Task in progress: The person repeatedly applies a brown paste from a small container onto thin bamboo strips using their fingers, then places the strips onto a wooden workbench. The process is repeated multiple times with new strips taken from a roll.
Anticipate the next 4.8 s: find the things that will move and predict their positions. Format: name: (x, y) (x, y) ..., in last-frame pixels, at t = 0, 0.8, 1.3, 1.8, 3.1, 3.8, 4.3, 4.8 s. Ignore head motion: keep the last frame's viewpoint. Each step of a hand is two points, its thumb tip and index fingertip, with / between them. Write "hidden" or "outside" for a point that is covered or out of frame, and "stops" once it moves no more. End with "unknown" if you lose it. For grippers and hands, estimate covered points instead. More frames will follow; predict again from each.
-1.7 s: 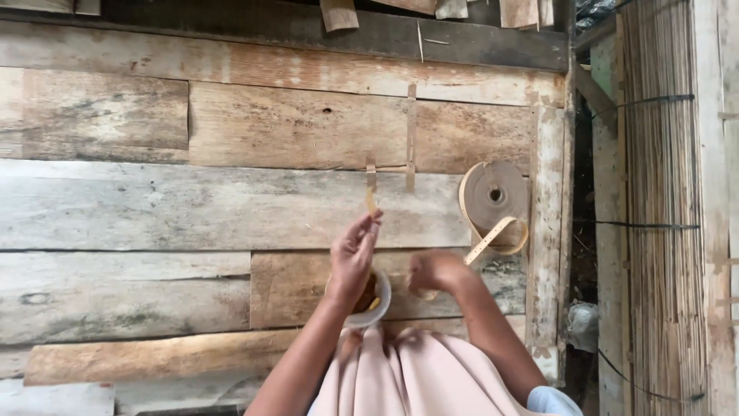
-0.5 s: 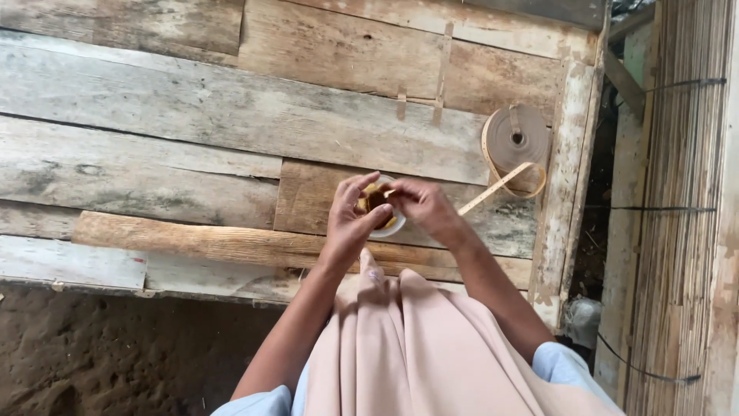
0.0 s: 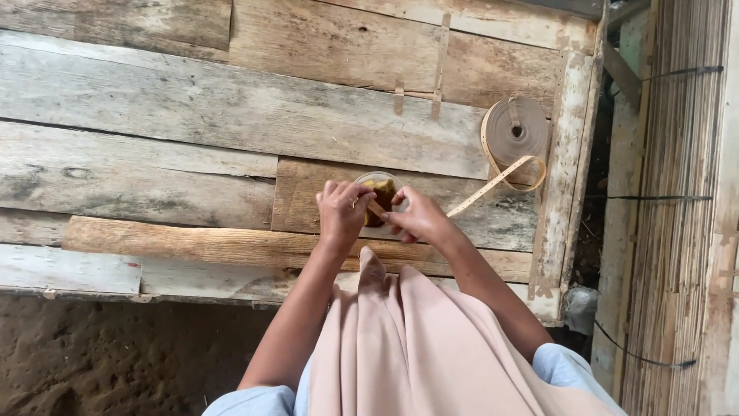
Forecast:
short piece of brown tape: (376, 208) (379, 193) (377, 181) (371, 219) (382, 263) (406, 278) (406, 277) (409, 285)
left hand: (374, 195)/(369, 193) (362, 191)/(378, 179) (368, 181)/(374, 146) (314, 208)/(315, 160) (338, 280)/(362, 261) (372, 286)/(409, 264) (377, 286)/(408, 262) (375, 289)/(417, 271)
right hand: (382, 220)/(392, 206) (372, 203)/(379, 152) (374, 200)/(372, 176) (367, 217)/(367, 221) (379, 270)/(384, 261) (403, 274)/(410, 273) (399, 273)/(408, 274) (400, 279)/(405, 276)

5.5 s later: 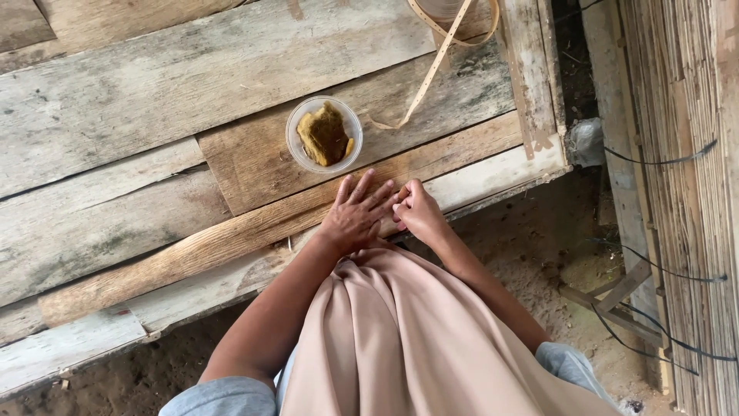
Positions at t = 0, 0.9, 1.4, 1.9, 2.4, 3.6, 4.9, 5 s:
roll of brown paper tape: (448, 7) (448, 7) (448, 7) (448, 7) (448, 7) (448, 7) outside outside
short piece of brown tape: (400, 196) (399, 193) (432, 173) (399, 152) (389, 158) hidden hidden hidden
left hand: (377, 224)/(400, 197) (380, 221)/(401, 198) (385, 225)/(398, 200) (374, 196)/(381, 169) (370, 197)/(377, 157) (373, 191)/(353, 151) (400, 159)/(411, 119) (408, 144)/(422, 110)
right hand: (397, 207)/(399, 199) (399, 208)/(400, 197) (428, 181)/(428, 175) (399, 161)/(395, 152) (382, 162)/(393, 148) (375, 105)/(370, 89) (417, 7)/outside (409, 12)/outside

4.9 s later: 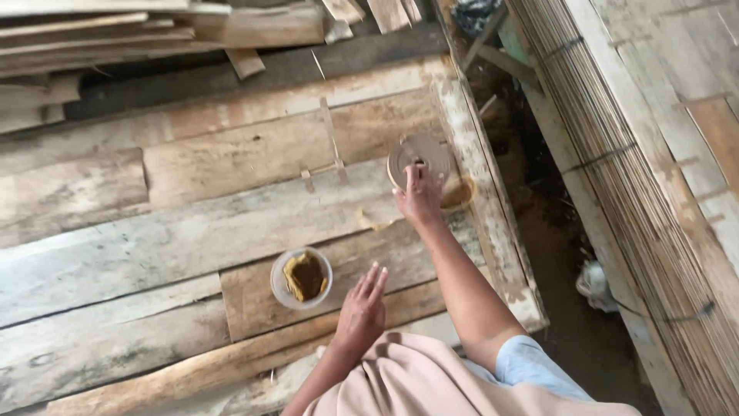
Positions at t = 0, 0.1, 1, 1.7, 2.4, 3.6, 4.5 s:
roll of brown paper tape: (420, 165) (420, 162) (385, 169) (321, 214) (345, 301) (262, 314) (314, 320)
long perforated strip of brown tape: (460, 196) (460, 196) (478, 250) (442, 245) (414, 293) (413, 250) (360, 263)
left hand: (376, 303)/(384, 272) (381, 292)/(391, 266) (366, 195)/(364, 179) (274, 228)/(296, 207) (312, 286)/(337, 271) (173, 325)/(234, 293) (315, 304)/(329, 318)
right hand: (396, 190)/(406, 173) (392, 192)/(405, 174) (410, 196)/(408, 173) (400, 208)/(388, 194) (391, 269)/(395, 268) (406, 235)/(406, 223) (373, 283)/(368, 279)

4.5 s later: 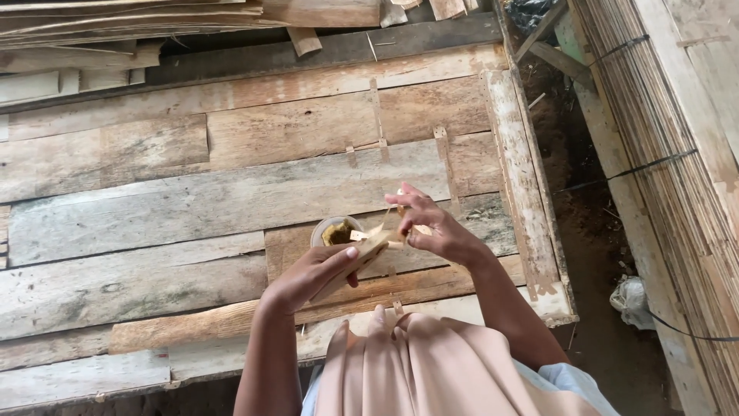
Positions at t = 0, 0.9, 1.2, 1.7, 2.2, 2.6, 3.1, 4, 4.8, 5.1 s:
roll of brown paper tape: (352, 263) (384, 202) (422, 189) (400, 133) (430, 150) (430, 159) stops
small plastic container with yellow-brown sponge: (337, 238) (337, 238) (337, 238) (337, 238) (337, 238) (337, 238) (337, 238) (305, 245) (115, 269) (115, 269)
long perforated strip of brown tape: (395, 226) (436, 214) (479, 194) (492, 172) (485, 162) (464, 171) (405, 220) (316, 285) (113, 299) (110, 299)
left hand: (354, 249)/(363, 268) (395, 174)/(394, 203) (425, 173)/(436, 185) (429, 161)/(408, 116) (450, 187)/(445, 153) (443, 176)/(447, 165) (373, 230)/(387, 225) (284, 249)/(290, 257) (85, 280)/(97, 264) (112, 306)/(123, 261)
right hand: (407, 244)/(401, 240) (431, 211)/(443, 221) (478, 181)/(489, 198) (521, 153)/(525, 167) (508, 145)/(508, 159) (484, 147)/(476, 157) (415, 204)/(409, 207) (323, 246)/(326, 233) (96, 271)/(100, 254) (86, 260)/(87, 245)

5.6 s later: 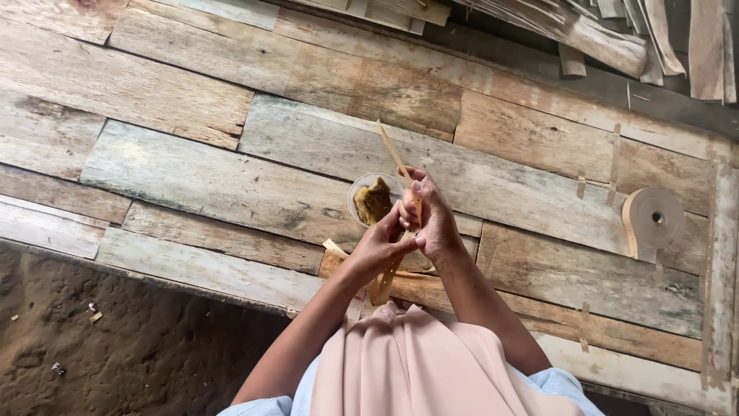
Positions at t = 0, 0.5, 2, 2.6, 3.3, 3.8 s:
long perforated strip of brown tape: (410, 231) (415, 233) (400, 170) (390, 164) (374, 139) (406, 180)
left hand: (430, 240)/(402, 198) (437, 253)/(423, 215) (364, 186)/(369, 211) (233, 161)/(246, 152) (290, 143)/(292, 122) (398, 196)/(386, 209)
right hand: (415, 184)/(401, 169) (437, 177)/(409, 163) (463, 145)/(454, 133) (532, 121)/(523, 109) (479, 136)/(462, 128) (456, 136)/(439, 132)

